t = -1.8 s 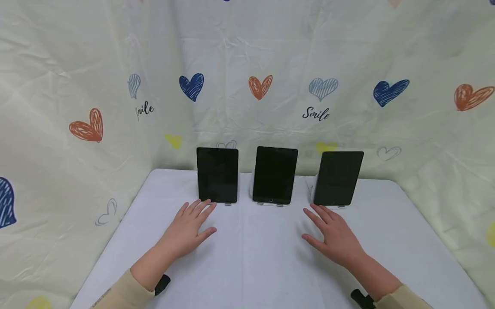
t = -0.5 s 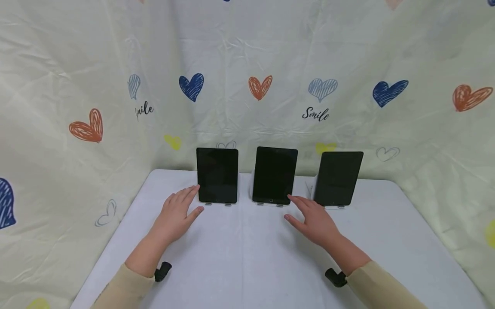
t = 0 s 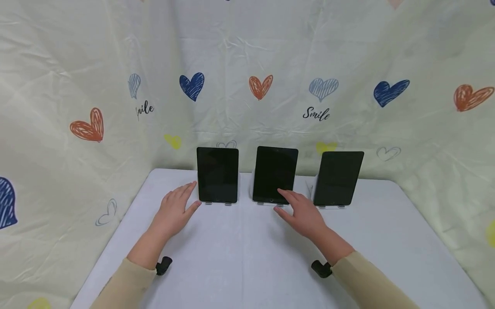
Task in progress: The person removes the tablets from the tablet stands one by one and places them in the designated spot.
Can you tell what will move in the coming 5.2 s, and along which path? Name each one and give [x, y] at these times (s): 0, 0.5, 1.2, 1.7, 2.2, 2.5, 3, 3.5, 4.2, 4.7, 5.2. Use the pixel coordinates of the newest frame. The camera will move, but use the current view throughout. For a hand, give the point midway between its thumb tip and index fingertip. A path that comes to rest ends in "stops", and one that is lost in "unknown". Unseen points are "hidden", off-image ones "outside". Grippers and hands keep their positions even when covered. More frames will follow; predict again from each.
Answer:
left hand: [203, 194] [200, 190] [201, 181] [202, 176] [204, 172] [206, 171] [204, 172] [202, 173] [202, 173] [201, 174] [201, 178]
right hand: [283, 201] [274, 196] [263, 188] [255, 181] [248, 176] [244, 174] [243, 173] [243, 175] [243, 174] [244, 174] [245, 179]

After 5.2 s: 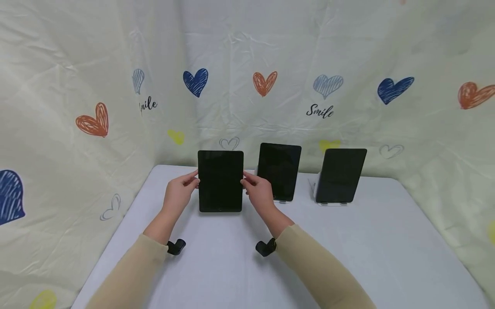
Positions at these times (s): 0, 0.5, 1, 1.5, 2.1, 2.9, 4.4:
black tablet: [220, 181] [219, 194] [217, 214] [216, 229] [213, 236] stops
left hand: [205, 175] [203, 186] [202, 205] [202, 220] [201, 227] [200, 226] [231, 195]
right hand: [248, 176] [247, 188] [246, 206] [245, 222] [242, 229] [242, 228] [285, 201]

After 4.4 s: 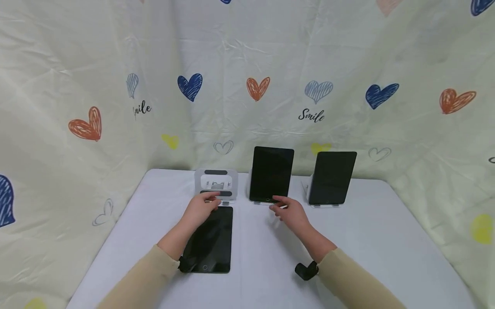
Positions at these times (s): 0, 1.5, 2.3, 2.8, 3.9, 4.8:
black tablet: [271, 174] [272, 175] [273, 176] [273, 177] [273, 184] [271, 210]
left hand: [226, 197] [261, 171] [261, 171] [260, 170] [259, 174] [256, 200]
right hand: [279, 203] [296, 171] [298, 173] [299, 174] [299, 178] [298, 202]

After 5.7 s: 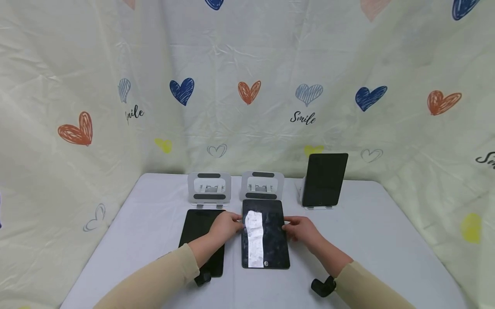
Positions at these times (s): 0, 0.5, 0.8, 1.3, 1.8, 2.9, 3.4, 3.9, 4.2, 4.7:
left hand: [250, 224] [250, 231] [249, 232] [249, 231] [249, 230] [276, 200] [297, 183] [308, 174] [312, 173] [315, 173]
right hand: [291, 225] [290, 231] [290, 232] [289, 232] [290, 231] [322, 203] [343, 187] [353, 172] stops

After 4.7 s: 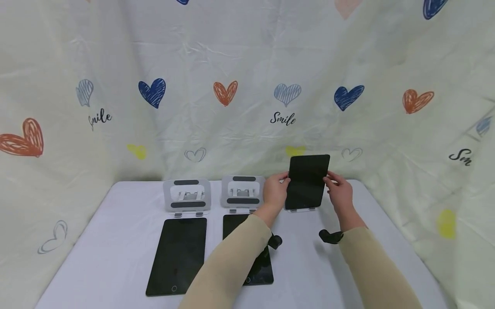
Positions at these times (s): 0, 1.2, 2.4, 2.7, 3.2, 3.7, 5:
black tablet: [306, 182] [309, 185] [313, 220] [314, 228] [316, 241] [320, 247] [322, 249]
left hand: [297, 175] [296, 177] [297, 209] [298, 216] [299, 229] [301, 237] [304, 241]
right hand: [334, 173] [337, 177] [339, 209] [340, 216] [341, 229] [342, 235] [345, 237]

